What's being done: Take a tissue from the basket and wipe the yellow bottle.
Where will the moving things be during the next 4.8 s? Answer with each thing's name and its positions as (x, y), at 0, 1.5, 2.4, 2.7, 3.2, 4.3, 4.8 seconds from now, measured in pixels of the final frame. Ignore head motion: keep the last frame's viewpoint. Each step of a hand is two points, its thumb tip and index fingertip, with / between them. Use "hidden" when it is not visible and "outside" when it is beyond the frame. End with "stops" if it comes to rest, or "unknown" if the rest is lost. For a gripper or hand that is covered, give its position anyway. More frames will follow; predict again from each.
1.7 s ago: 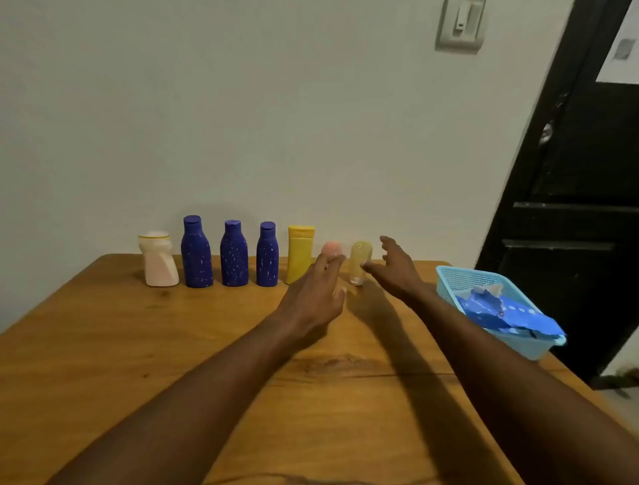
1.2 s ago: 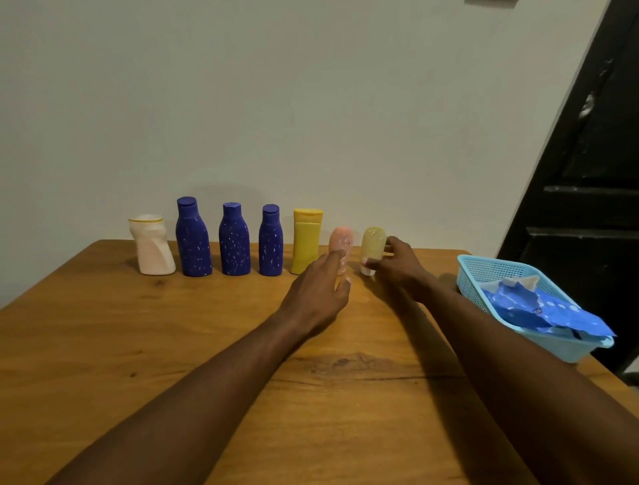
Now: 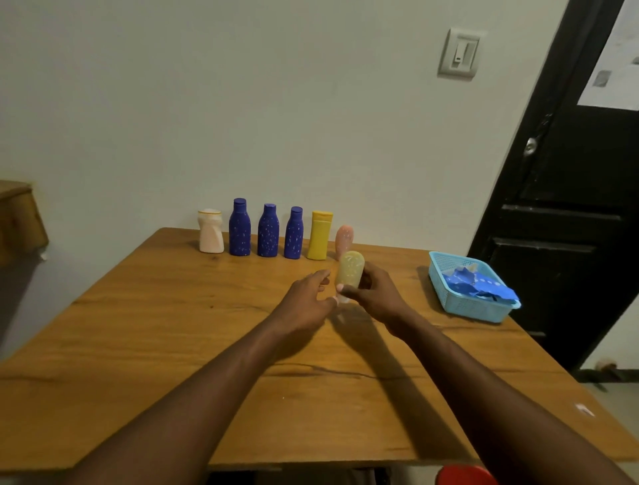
pale yellow squeeze bottle with white cap: (349, 274) (346, 297) stops
white tissue: (470, 268) hidden (459, 270) (478, 267) (490, 242) (399, 284) (378, 299)
left hand: (336, 298)/(329, 266) (418, 264)/(412, 238) (479, 297)/(475, 282) (479, 293)/(471, 287) (486, 295)/(471, 283) (392, 278)/(395, 270) (370, 284)/(373, 282)
right hand: (337, 286)/(347, 265) (450, 254)/(458, 246) (462, 268)/(469, 276) (485, 249)/(485, 261) (511, 224)/(505, 229) (410, 289)/(416, 288) (389, 288)/(396, 286)

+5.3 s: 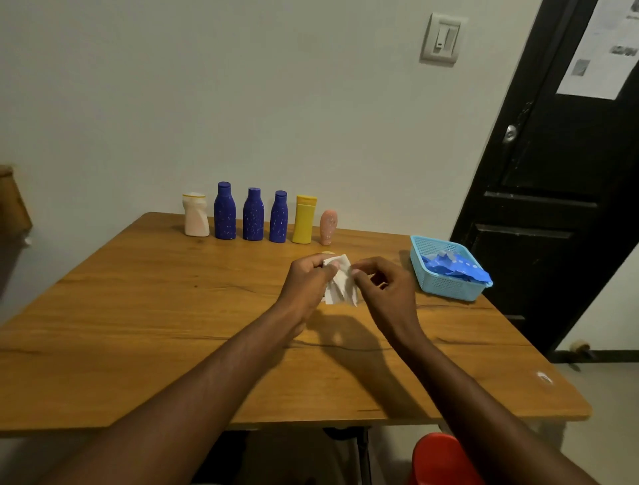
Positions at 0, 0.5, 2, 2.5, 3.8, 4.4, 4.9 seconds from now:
pale yellow squeeze bottle with white cap: (326, 276) (326, 276) (314, 254) (314, 258) (318, 266) (318, 263) (312, 250)
white tissue: (339, 281) (363, 268) (318, 262) (324, 241) (328, 244) (328, 247) (315, 271)
left hand: (335, 264)/(341, 257) (320, 281)/(301, 256) (321, 267)/(324, 258) (323, 272)/(316, 250) (323, 280)/(316, 257) (322, 272)/(316, 255) (309, 255)/(308, 251)
right hand: (355, 269)/(352, 265) (368, 263)/(364, 253) (321, 270)/(317, 262) (326, 252)/(325, 237) (332, 260)/(330, 239) (332, 254)/(329, 242) (316, 263)/(319, 258)

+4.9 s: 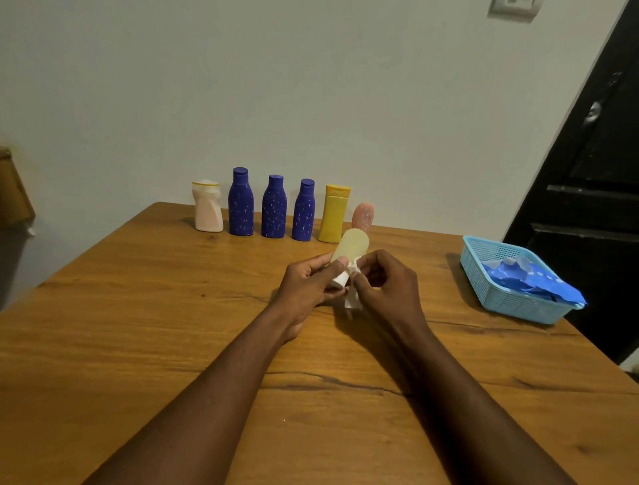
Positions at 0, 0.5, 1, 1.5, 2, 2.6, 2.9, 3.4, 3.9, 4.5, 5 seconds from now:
pale yellow squeeze bottle with white cap: (348, 254) (350, 254) (351, 258) (340, 253) (331, 253) (355, 265) (354, 266) (357, 269) (340, 264) (345, 268) (341, 259)
white tissue: (352, 281) (355, 281) (362, 271) (347, 266) (341, 274) (376, 247) (376, 248) (382, 268) (352, 259) (367, 248) (330, 268)
left hand: (345, 261)/(341, 255) (345, 262)/(344, 255) (345, 264)/(347, 258) (341, 266)/(335, 258) (335, 264)/(325, 258) (348, 270)/(352, 267) (339, 264)/(349, 256) (364, 270)/(359, 256) (331, 247)/(350, 266) (336, 251)/(346, 268) (331, 255)/(351, 265)
right hand: (353, 271)/(357, 265) (354, 270)/(355, 263) (367, 267)/(365, 254) (348, 274)/(348, 266) (345, 284)/(341, 270) (382, 260)/(376, 246) (384, 260)/(380, 243) (387, 248)/(382, 246) (354, 270)/(352, 257) (373, 260)/(369, 240) (339, 278)/(327, 265)

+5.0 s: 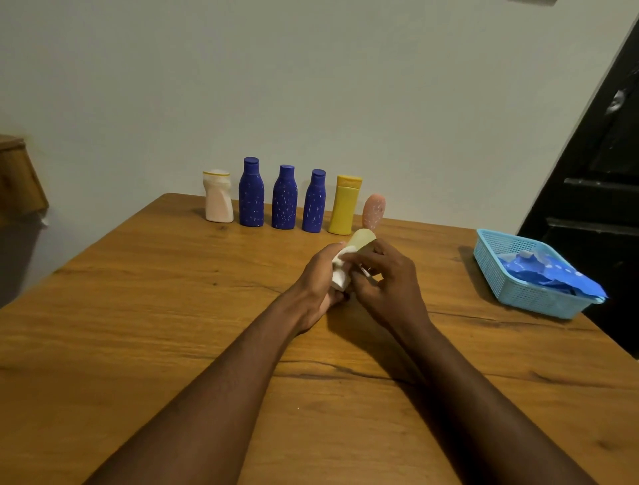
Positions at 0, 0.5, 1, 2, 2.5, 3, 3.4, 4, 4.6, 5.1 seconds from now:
pale yellow squeeze bottle with white cap: (353, 249) (355, 250) (361, 265) (356, 249) (355, 254) (360, 259) (350, 247) (340, 250) (342, 249) (351, 243)
white tissue: (343, 258) (344, 266) (375, 237) (348, 267) (353, 263) (378, 244) (354, 281) (358, 269) (343, 279) (344, 258)
left hand: (344, 245)/(364, 256) (342, 245)/(363, 260) (354, 244)/(360, 264) (339, 236)/(359, 247) (345, 238)/(356, 241) (350, 242)/(360, 244) (349, 253)/(359, 257) (336, 246)/(341, 251) (348, 238)/(347, 243) (338, 241)/(356, 248)
right hand: (352, 268)/(341, 254) (352, 274)/(339, 263) (381, 251)/(374, 230) (356, 274)/(347, 268) (363, 271)/(354, 260) (382, 256)/(379, 243) (345, 287)/(334, 279) (362, 278)/(353, 270) (344, 271)/(340, 263) (352, 262)/(347, 249)

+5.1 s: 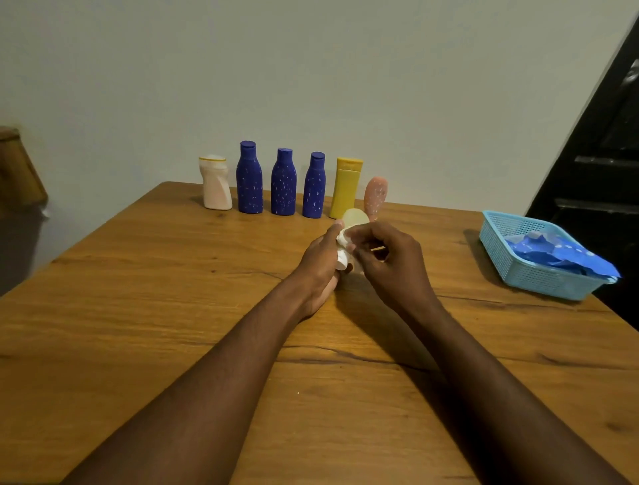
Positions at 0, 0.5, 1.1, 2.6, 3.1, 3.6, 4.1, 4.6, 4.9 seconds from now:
pale yellow squeeze bottle with white cap: (351, 227) (346, 232) (363, 242) (367, 243) (373, 243) (349, 234) (371, 247) (365, 253) (363, 244)
white tissue: (344, 241) (350, 240) (382, 223) (389, 235) (394, 240) (353, 258) (385, 238) (377, 219) (373, 254)
left hand: (338, 225)/(357, 232) (333, 231)/(342, 227) (352, 225)/(361, 226) (362, 228)/(365, 226) (368, 229)/(369, 226) (336, 227)/(341, 225) (368, 227)/(371, 241) (368, 227)/(379, 229) (362, 223)/(368, 229)
right hand: (353, 246)/(347, 232) (357, 252)/(349, 240) (384, 239)/(380, 222) (394, 231)/(390, 222) (402, 233)/(393, 216) (360, 256)/(350, 244) (393, 230)/(390, 211) (381, 230)/(381, 214) (379, 245)/(373, 241)

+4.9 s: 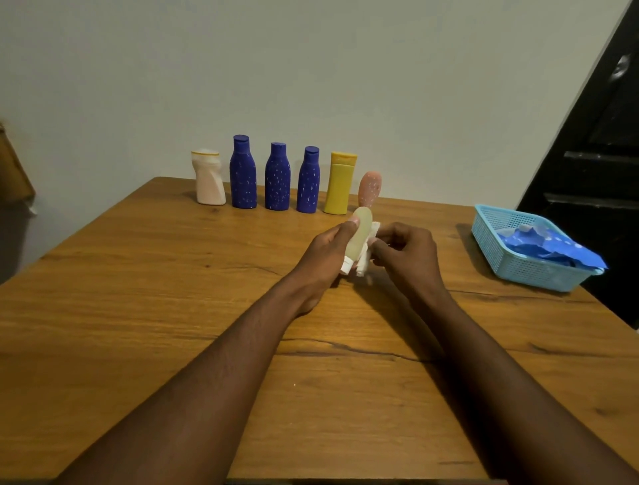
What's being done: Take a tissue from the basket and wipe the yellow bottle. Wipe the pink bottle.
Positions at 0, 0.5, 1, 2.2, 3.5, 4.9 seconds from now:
pale yellow squeeze bottle with white cap: (357, 238) (350, 244) (343, 232) (372, 239) (407, 243) (410, 253)
white tissue: (367, 248) (356, 225) (347, 258) (395, 240) (447, 235) (402, 188)
left hand: (356, 217)/(362, 223) (349, 218)/(362, 227) (337, 216)/(349, 223) (371, 234)/(376, 217) (419, 234)/(414, 214) (369, 174)/(367, 172)
right hand: (374, 239)/(368, 234) (363, 235)/(359, 222) (349, 251)/(349, 245) (392, 227)/(392, 231) (453, 225)/(442, 229) (409, 183)/(402, 190)

